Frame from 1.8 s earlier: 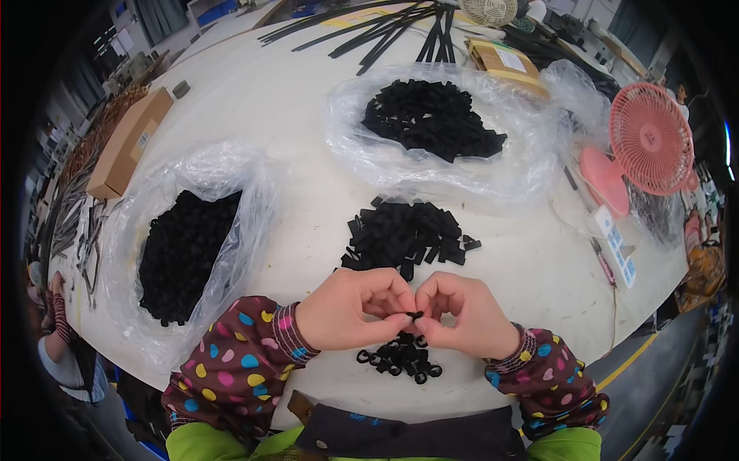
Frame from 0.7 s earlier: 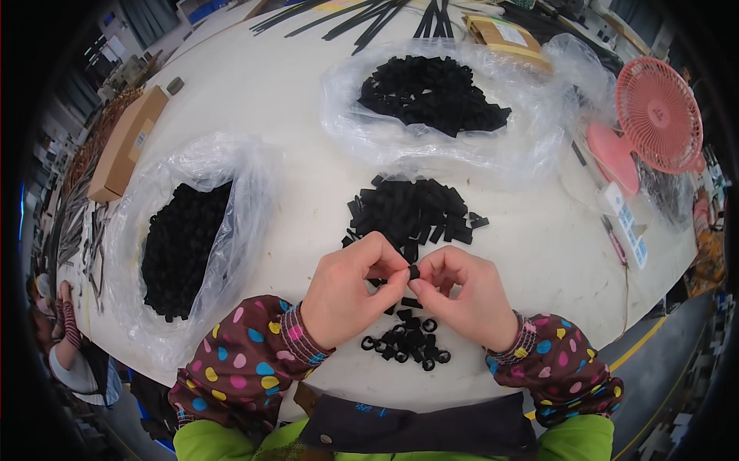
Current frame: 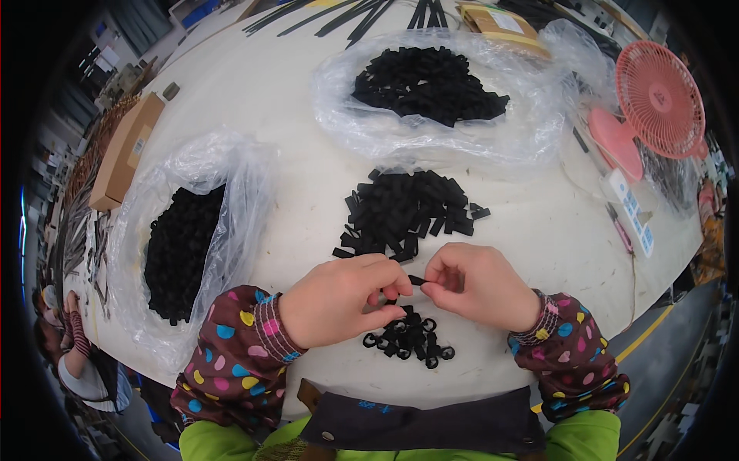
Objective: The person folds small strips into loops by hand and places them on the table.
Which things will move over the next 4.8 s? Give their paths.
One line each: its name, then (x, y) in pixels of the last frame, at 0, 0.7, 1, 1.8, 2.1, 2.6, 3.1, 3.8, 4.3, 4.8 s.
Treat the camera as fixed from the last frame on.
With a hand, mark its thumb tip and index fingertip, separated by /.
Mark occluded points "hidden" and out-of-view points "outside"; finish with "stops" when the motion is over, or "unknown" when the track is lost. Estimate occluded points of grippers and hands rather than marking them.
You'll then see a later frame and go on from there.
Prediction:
small black fabric loop: (417, 280) (415, 274) (422, 277) (412, 276) (412, 276) (406, 292) (407, 273) (402, 278) (402, 292) (403, 267)
left hand: (399, 312)/(397, 300) (407, 276)/(400, 275) (412, 277)/(412, 290) (404, 283)/(398, 274) (403, 285)/(399, 277) (393, 294)/(397, 288) (392, 283)/(390, 278) (397, 281)/(395, 269) (394, 296)/(397, 274) (397, 279)/(380, 254)
right hand: (432, 290)/(439, 281) (426, 272)/(422, 274) (429, 276)/(431, 269) (415, 290)/(422, 280) (423, 279)/(425, 268) (417, 295)/(422, 284) (418, 275)/(417, 270) (406, 291)/(407, 282) (407, 297)/(411, 293) (415, 283)/(425, 274)

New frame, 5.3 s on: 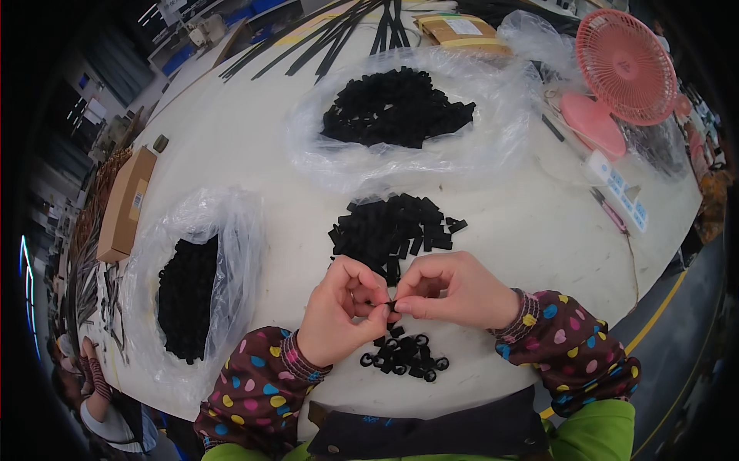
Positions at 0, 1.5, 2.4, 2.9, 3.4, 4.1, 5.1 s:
small black fabric loop: (391, 305) (394, 289) (389, 288) (405, 346) hidden hidden hidden
small black fabric loop: hidden hidden hidden hidden (405, 283) (420, 268) (394, 295)
left hand: (388, 312)/(372, 283) (384, 298)/(379, 287) (381, 295)/(377, 284) (391, 346)/(397, 336) (396, 309)/(398, 285) (433, 378)/(444, 363) (395, 306)/(394, 289)
right hand: (403, 305)/(401, 301) (402, 298)/(402, 290) (397, 301)/(405, 291) (425, 338)/(427, 328) (420, 291)/(423, 284) (421, 278)/(417, 267) (412, 298)/(411, 288)

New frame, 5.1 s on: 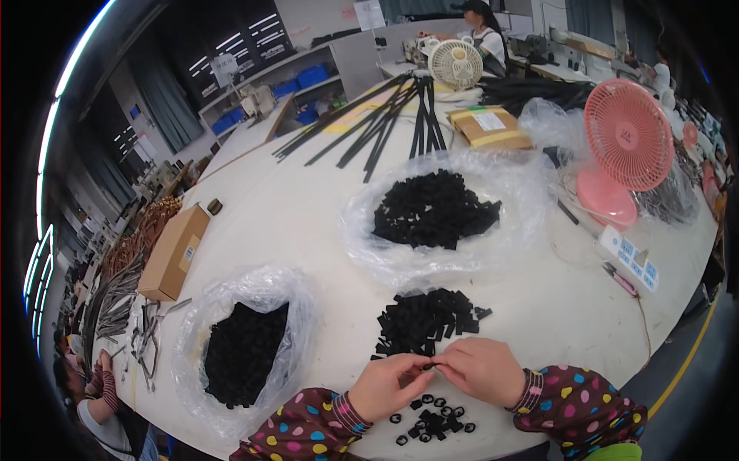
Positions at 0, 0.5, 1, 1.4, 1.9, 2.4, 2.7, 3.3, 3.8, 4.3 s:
small black fabric loop: (428, 366) (427, 366) (420, 367) (420, 370) (431, 363) (423, 371) (423, 372) (415, 375) (413, 373) (406, 367)
left hand: (429, 375)/(429, 362) (420, 372)/(431, 364) (416, 369)/(411, 362) (418, 371)/(413, 363) (427, 375)/(426, 369) (420, 373)/(411, 365) (420, 376)/(413, 367) (408, 377)/(405, 372) (410, 376)/(403, 370) (405, 370)/(399, 368)
right hand: (443, 369)/(443, 361) (444, 371)/(437, 363) (428, 374)/(433, 365) (426, 377)/(428, 371) (433, 372)/(441, 361) (431, 375)/(432, 365) (430, 380)/(431, 369) (423, 378)/(424, 376) (419, 382)/(426, 377) (416, 377)/(422, 372)

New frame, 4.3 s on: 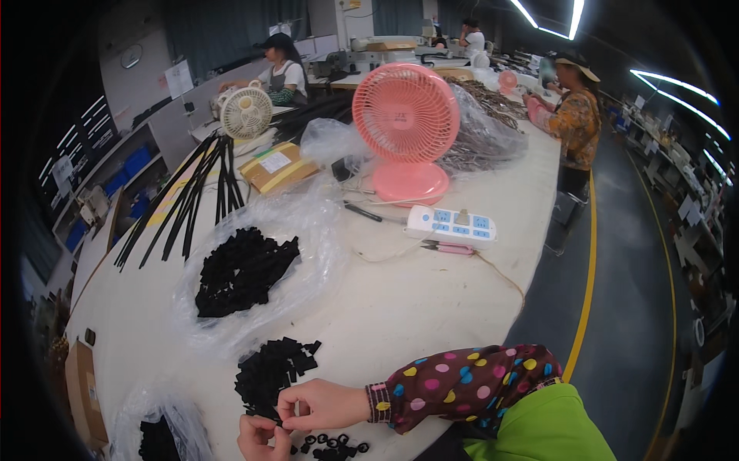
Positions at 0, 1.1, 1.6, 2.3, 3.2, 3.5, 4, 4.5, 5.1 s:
small black fabric loop: (279, 423) (294, 408) hidden hidden hidden hidden hidden hidden hidden
small black fabric loop: hidden (310, 398) hidden hidden hidden hidden hidden (313, 372) (287, 397)
left hand: (282, 426)/(275, 426) (292, 422)/(285, 410) (287, 430)/(274, 423) (220, 458)/(198, 438) unknown
right hand: (291, 428)/(295, 422) (316, 407)/(318, 396) (329, 423)/(332, 414) (331, 435)/(336, 421) (333, 435)/(338, 422) (335, 436)/(341, 423) (330, 406)/(333, 396) (317, 375)/(319, 366) (293, 401)/(298, 402)

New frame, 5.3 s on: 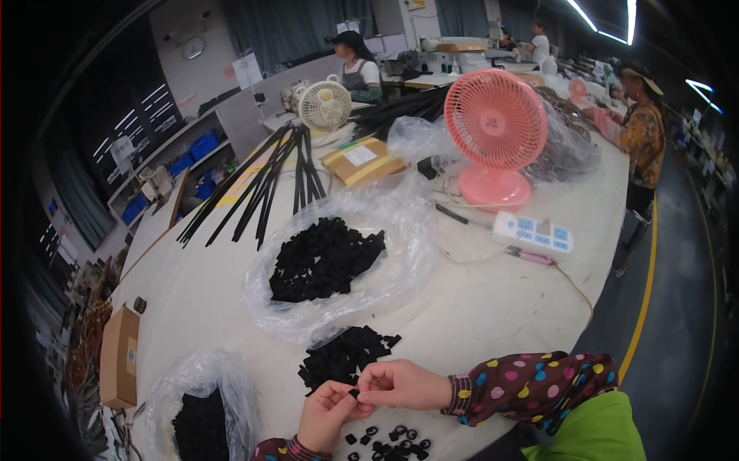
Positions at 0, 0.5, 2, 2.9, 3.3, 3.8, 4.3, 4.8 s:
small black fabric loop: (354, 393) (353, 398) (358, 400) (361, 402) (362, 415) (356, 404) stops
left hand: (351, 398)/(351, 390) (348, 402)/(344, 399) (358, 405)/(348, 400) (356, 408)/(348, 402) (354, 421)/(352, 411) (349, 406)/(340, 399) (354, 405)/(343, 399) (351, 404)/(345, 395)
right hand: (362, 398)/(366, 398) (360, 403)/(362, 401) (367, 404)/(371, 396) (368, 404)/(367, 397) (369, 415)/(364, 411) (366, 410)/(369, 398) stops

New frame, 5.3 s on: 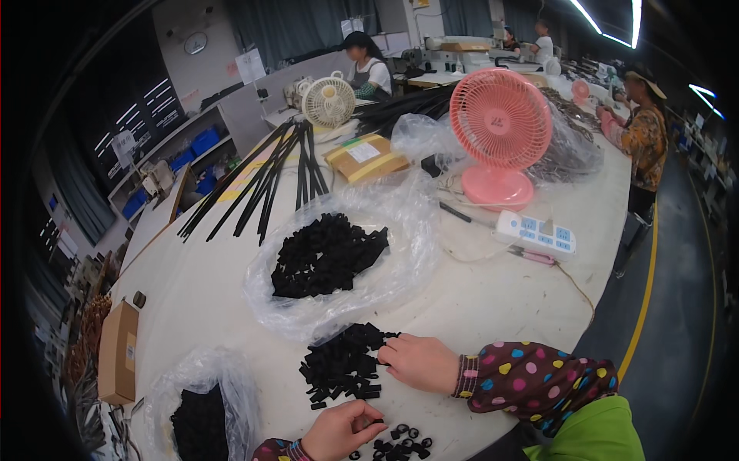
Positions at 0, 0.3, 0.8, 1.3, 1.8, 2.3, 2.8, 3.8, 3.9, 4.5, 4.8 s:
small black fabric loop: hidden hidden (371, 359) (345, 376) (361, 382) (355, 397) (362, 398) (365, 411) (364, 410) (361, 408) (362, 402)
left hand: (383, 426)/(374, 418) (385, 427)/(378, 416) (362, 402)/(356, 394) (346, 381)/(349, 379) (357, 394)/(352, 386) (354, 403)/(349, 400) (352, 396)/(354, 392) (361, 418)/(356, 409) (362, 418)/(357, 410) (356, 421)/(352, 408) (361, 410)/(350, 399)
right hand: (391, 370)/(387, 358) (388, 366)/(389, 354) (375, 369)/(373, 358) (369, 386)/(342, 371) (367, 386)/(364, 379) (363, 396)/(360, 391) (371, 405)/(372, 402) (372, 406)/(375, 403) (372, 408)/(375, 406) (365, 405)/(360, 406) (370, 408)/(371, 400)

